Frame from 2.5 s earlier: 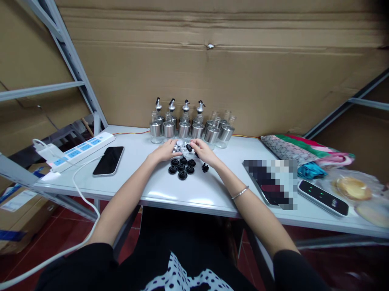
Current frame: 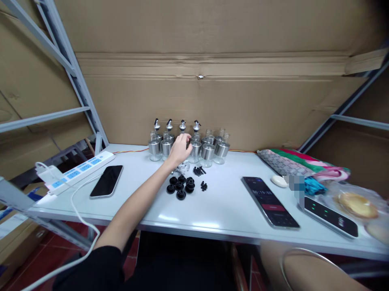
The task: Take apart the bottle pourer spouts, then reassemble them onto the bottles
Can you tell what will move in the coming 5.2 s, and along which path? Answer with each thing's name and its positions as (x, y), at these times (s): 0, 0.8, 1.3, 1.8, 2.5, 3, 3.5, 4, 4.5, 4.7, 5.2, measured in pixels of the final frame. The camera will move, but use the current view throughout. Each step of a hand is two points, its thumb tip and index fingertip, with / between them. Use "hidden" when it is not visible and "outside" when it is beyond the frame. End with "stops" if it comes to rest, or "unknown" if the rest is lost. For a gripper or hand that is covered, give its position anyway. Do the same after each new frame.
glass bottle with steel sleeve: (196, 139) (196, 139) (197, 138) (200, 114) (201, 147) (195, 157) (199, 156) (201, 150) (204, 144) (199, 142) (195, 143)
silver pourer spout body: (196, 128) (198, 126) (199, 126) (198, 91) (190, 125) (186, 128) (188, 126) (178, 121) (166, 112) (162, 111) (160, 109)
black pourer stopper: hidden hidden hidden hidden hidden hidden hidden (183, 126) (170, 117) (166, 116) (164, 115)
black pourer lever: (197, 122) (199, 122) (201, 122) (194, 83) (185, 119) (183, 122) (184, 122) (174, 119) (159, 108) (154, 106) (151, 105)
left hand: (189, 144)/(192, 139) (198, 131)/(198, 117) (200, 126)/(200, 123) (200, 84)/(198, 80) (206, 121)/(188, 111) (199, 124)/(193, 123) (197, 116)/(193, 122) (184, 119)/(177, 117) (171, 107)/(169, 104) (165, 105)/(164, 99) (161, 102)/(162, 98)

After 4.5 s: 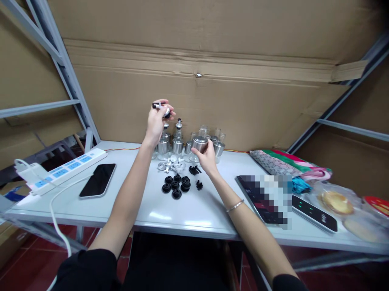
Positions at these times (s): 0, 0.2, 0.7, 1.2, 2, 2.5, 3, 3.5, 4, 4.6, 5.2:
glass bottle with steel sleeve: (200, 143) (195, 141) (190, 143) (192, 137) stops
silver pourer spout body: (163, 109) (159, 108) (157, 106) (151, 112) (143, 134) (153, 136) (151, 140) (152, 141) (151, 133) (183, 140) (181, 160)
black pourer stopper: (167, 115) (163, 114) (161, 112) (153, 119) hidden hidden hidden hidden hidden hidden hidden
black pourer lever: (156, 105) (151, 103) (148, 101) (144, 107) (140, 128) hidden hidden hidden hidden hidden (186, 161)
left hand: (168, 104)/(167, 102) (162, 102)/(161, 96) (158, 99)/(159, 95) (151, 105)/(154, 107) (148, 129)/(149, 131) (158, 140)/(158, 143) (157, 144)/(156, 145) (158, 145)/(158, 145) (155, 137)/(155, 138) (190, 143)/(183, 142) (182, 144)/(180, 165)
right hand: (193, 148)/(202, 139) (188, 147)/(197, 136) (185, 151)/(194, 139) (204, 148)/(206, 135) (204, 154)/(207, 150) (212, 151)/(221, 144) (189, 154)/(188, 149) (195, 154)/(193, 152) (199, 160)/(199, 163) (200, 147)/(196, 150) (179, 166)/(180, 156)

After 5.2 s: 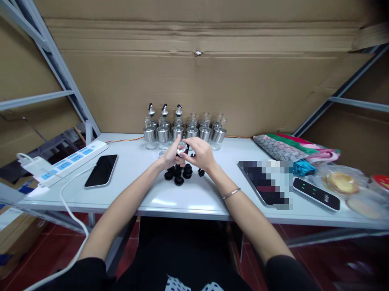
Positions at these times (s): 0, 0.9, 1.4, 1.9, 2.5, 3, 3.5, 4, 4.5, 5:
silver pourer spout body: (181, 148) (188, 154) (189, 155) (194, 161) (173, 141) (172, 140) (172, 140) (173, 140) (180, 145) (181, 148)
black pourer lever: (187, 149) (193, 149) (193, 148) (199, 144) (205, 150) (205, 156) (205, 157) (199, 154) stops
small black spout tip: hidden hidden hidden (198, 154) (170, 134) (170, 134) (169, 133) (171, 134) (179, 139) (182, 141)
left hand: (181, 131)/(180, 153) (199, 164)/(189, 159) (198, 168)/(194, 158) (198, 173)/(195, 162) (186, 145)/(176, 141) (185, 144)/(175, 139) (184, 143)/(175, 139) (185, 144)/(175, 141) (192, 150)/(182, 146) (194, 152)/(185, 148)
right hand: (179, 154)/(180, 143) (190, 156)/(189, 150) (191, 153)/(189, 150) (204, 137)/(196, 146) (203, 153)/(205, 152) (210, 156)/(205, 155) (208, 155)/(204, 153) (202, 154)/(198, 153) stops

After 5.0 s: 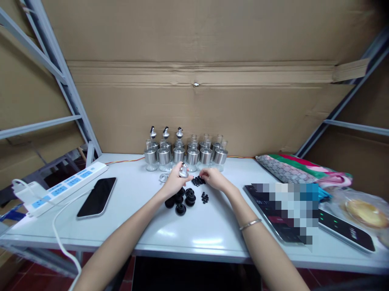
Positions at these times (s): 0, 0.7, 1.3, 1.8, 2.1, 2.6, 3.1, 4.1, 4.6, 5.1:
silver pourer spout body: (183, 171) (188, 177) (188, 170) (191, 172) (192, 171) (191, 173) (187, 169) (185, 170) (185, 168) (188, 169)
small black spout tip: (184, 164) hidden hidden hidden hidden (196, 168) (199, 184) (202, 193) hidden hidden
left hand: (197, 177)/(187, 172) (188, 187)/(187, 180) (192, 172)/(188, 168) (195, 178)/(193, 173) (196, 178)/(195, 170) (191, 179)/(195, 168) (188, 173)/(191, 169) (187, 173)/(190, 168) (190, 174)/(184, 165) (193, 175)/(190, 163)
right hand: (204, 177)/(199, 178) (189, 170)/(191, 174) (193, 166)/(195, 171) (194, 166)/(198, 175) (195, 165)/(198, 172) (194, 167)/(200, 178) (198, 182)/(201, 188) (200, 196)/(204, 195) (195, 176)/(196, 181) (193, 168)/(190, 167)

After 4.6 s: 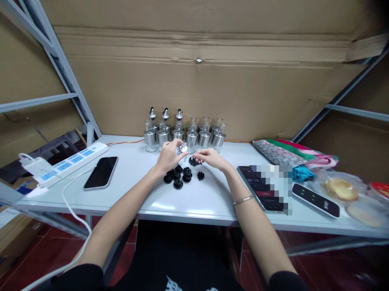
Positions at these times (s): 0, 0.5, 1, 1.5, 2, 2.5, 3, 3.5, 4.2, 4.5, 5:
silver pourer spout body: (184, 148) (186, 149) (185, 152) (184, 150) (184, 153) (184, 153) (184, 153) (184, 155) (184, 160) (184, 153) (183, 152)
left hand: (188, 153)/(183, 146) (191, 154)/(188, 143) (190, 157)/(190, 146) (188, 155)/(189, 144) (191, 156)/(189, 148) (190, 156)/(188, 151) (191, 155)/(184, 151) (192, 159)/(185, 160) (192, 154)/(189, 165) (190, 158)/(189, 152) (192, 156)/(186, 156)
right hand: (193, 155)/(194, 160) (191, 147)/(188, 147) (188, 144)/(189, 151) (187, 136)/(188, 154) (189, 143)/(192, 155) (189, 145)/(192, 156) (187, 143)/(193, 154) (185, 147)/(190, 159) (192, 146)/(195, 160) (191, 141)/(192, 155) (188, 142)/(196, 156)

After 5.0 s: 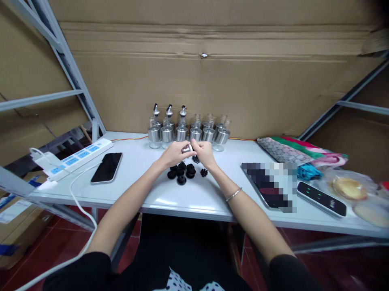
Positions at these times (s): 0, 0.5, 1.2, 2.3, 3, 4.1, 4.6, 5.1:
silver pourer spout body: (187, 149) (187, 153) (188, 147) (180, 142) (180, 144) (180, 143) stops
black pourer stopper: (191, 147) (193, 151) (193, 147) (185, 143) (186, 145) (186, 143) (187, 144) (188, 141)
left hand: (196, 152)/(189, 152) (195, 145)/(189, 155) (194, 152)/(192, 143) (186, 146)/(182, 147) (186, 146)/(182, 150) (187, 146)/(184, 146) (185, 141)/(183, 148) (186, 146)/(184, 138)
right hand: (192, 139)/(199, 152) (196, 140)/(198, 154) (193, 138)/(195, 153) (184, 145)/(185, 147) (186, 148)/(185, 145) (185, 147)/(186, 144) (186, 147)/(184, 143) (189, 145)/(191, 139)

